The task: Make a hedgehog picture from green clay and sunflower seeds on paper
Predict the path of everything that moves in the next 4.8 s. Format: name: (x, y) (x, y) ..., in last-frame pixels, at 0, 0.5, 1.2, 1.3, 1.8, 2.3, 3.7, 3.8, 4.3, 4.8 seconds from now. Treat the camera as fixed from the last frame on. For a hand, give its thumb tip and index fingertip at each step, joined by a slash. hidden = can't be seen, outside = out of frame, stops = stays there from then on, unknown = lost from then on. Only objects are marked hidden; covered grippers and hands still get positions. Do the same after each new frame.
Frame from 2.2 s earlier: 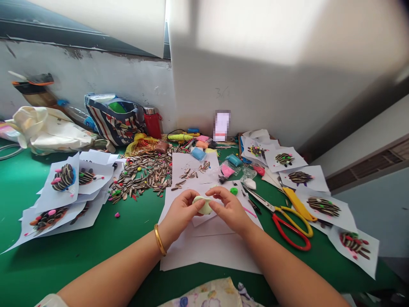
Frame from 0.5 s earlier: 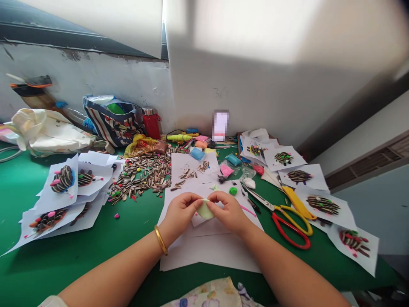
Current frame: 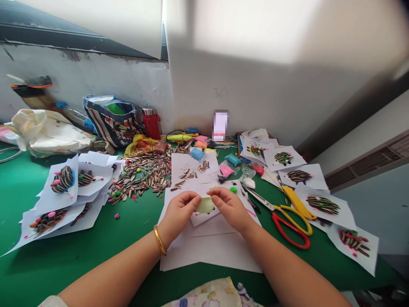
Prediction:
flat pale green clay disc: (204, 205) (205, 200) (206, 202) (206, 205) (214, 196) (207, 205) stops
left hand: (204, 198)/(202, 202) (202, 201)/(204, 197) (204, 201)/(201, 192) (206, 204)/(202, 197) (204, 222)/(207, 192) (200, 222)/(205, 188) (207, 208)/(207, 195) (207, 208)/(207, 194) (207, 207)/(210, 198) (203, 203)/(207, 196)
right hand: (210, 199)/(208, 198) (217, 189)/(209, 193) (211, 201)/(208, 189) (210, 203)/(206, 192) (218, 190)/(216, 189) (211, 200)/(206, 195) (210, 199)/(203, 196) (214, 198)/(205, 194) (217, 201)/(211, 194) (218, 202)/(210, 195)

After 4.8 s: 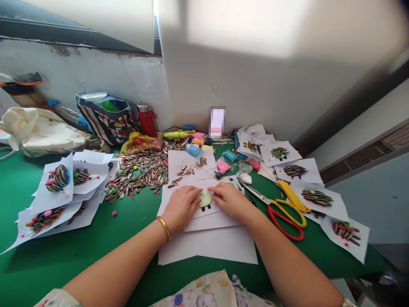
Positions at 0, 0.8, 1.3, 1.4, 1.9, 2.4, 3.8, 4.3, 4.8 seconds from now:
small pale green clay lump: (224, 180) (224, 180) (224, 180) (224, 180) (221, 187) (221, 188) (223, 184) stops
bright green clay ball: (231, 183) (231, 183) (231, 183) (229, 185) (230, 187) (234, 191) hidden (235, 199) (235, 199)
left hand: (199, 199)/(204, 192) (194, 197)/(201, 195) (194, 196)/(200, 195) (194, 196)/(200, 194) (193, 196)/(199, 195) (193, 196)/(200, 195) (194, 196)/(200, 195) (194, 195)/(200, 194) (191, 196)/(198, 196)
right hand: (214, 197)/(206, 191) (219, 199)/(205, 192) (230, 179)/(226, 175) (226, 186)/(224, 181) (229, 191)/(225, 182) (229, 193)/(222, 181) (224, 199)/(223, 200) (208, 209)/(197, 205) (207, 209)/(197, 205)

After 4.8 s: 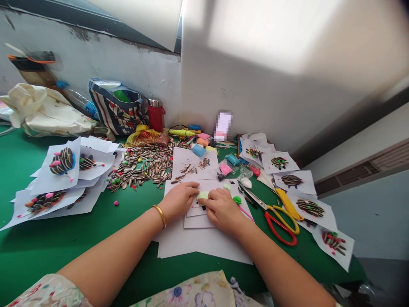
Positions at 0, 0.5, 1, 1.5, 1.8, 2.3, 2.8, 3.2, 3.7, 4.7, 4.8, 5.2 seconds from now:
left hand: (194, 194)/(201, 194) (196, 201)/(202, 199) (195, 199)/(199, 201) (192, 200)/(204, 195) (193, 199)/(204, 194) (196, 198)/(206, 194) (201, 217)/(205, 191) stops
right hand: (209, 207)/(199, 202) (210, 208)/(198, 200) (211, 205)/(199, 197) (219, 198)/(209, 189) (218, 199)/(207, 192) (223, 200)/(211, 195) (215, 210)/(202, 206) (214, 209)/(200, 205) (211, 204)/(210, 201) (211, 196)/(216, 189) (211, 197)/(216, 188) (215, 196)/(216, 183)

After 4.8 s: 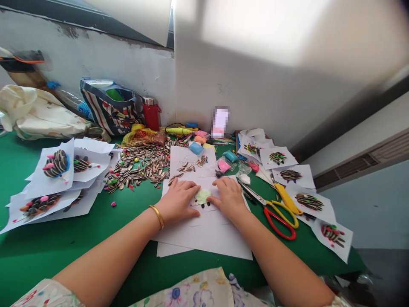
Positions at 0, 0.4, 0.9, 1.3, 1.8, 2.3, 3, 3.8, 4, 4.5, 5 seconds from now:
left hand: (199, 215)/(203, 188) (199, 214)/(203, 188) (199, 215)/(203, 191) (199, 215)/(203, 189) (197, 215)/(200, 194) (195, 211)/(199, 185) (194, 212)/(198, 185) (194, 212)/(199, 186) (194, 212)/(198, 185) (197, 205)/(204, 186) (202, 215)/(206, 191)
right hand: (209, 195)/(214, 186) (213, 193)/(213, 181) (215, 198)/(210, 190) (210, 198)/(205, 187) (206, 199)/(200, 189) (200, 205)/(195, 199) (205, 205)/(198, 201) (203, 201)/(198, 190) (208, 197)/(203, 186) (207, 206)/(205, 186) (206, 211)/(208, 186)

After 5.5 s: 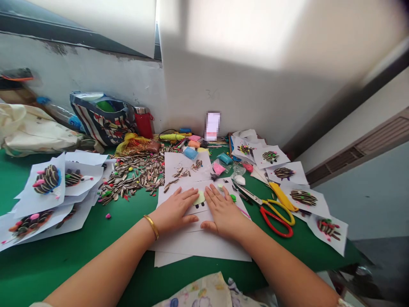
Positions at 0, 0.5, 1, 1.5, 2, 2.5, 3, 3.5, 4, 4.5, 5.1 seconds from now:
left hand: (198, 220)/(202, 196) (198, 220)/(203, 197) (199, 220)/(202, 199) (194, 213)/(197, 187) (195, 215)/(196, 186) (195, 214)/(195, 184) (192, 215)/(194, 184) (193, 215)/(195, 186) (194, 214)/(199, 192) (194, 215)/(200, 196) (194, 215)/(201, 198)
right hand: (200, 225)/(205, 193) (198, 225)/(204, 196) (198, 218)/(202, 192) (196, 210)/(198, 190) (193, 213)/(192, 190) (193, 215)/(192, 192) (195, 220)/(192, 200) (198, 212)/(196, 194) (201, 210)/(201, 191) (203, 209)/(201, 198) (207, 210)/(202, 204)

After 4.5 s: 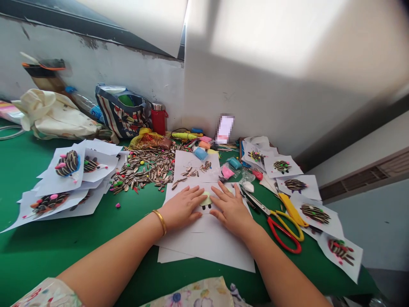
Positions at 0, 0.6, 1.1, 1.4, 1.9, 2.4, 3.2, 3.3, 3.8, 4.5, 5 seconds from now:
small pale green clay lump: (229, 189) (229, 189) (229, 189) (229, 189) (229, 189) (228, 190) (229, 189) (231, 191) (233, 189) (229, 194) (238, 184)
left hand: (200, 215)/(208, 197) (200, 215)/(209, 199) (199, 215)/(209, 195) (199, 214)/(209, 190) stops
right hand: (210, 210)/(208, 199) (214, 212)/(209, 205) (223, 201)/(220, 188) (231, 202)/(237, 195) (236, 194)/(239, 201) (229, 195)/(227, 187) (234, 192)/(227, 186) (234, 192)/(228, 186) (234, 193)/(229, 186) (230, 196)/(227, 193) (236, 187)/(233, 180)

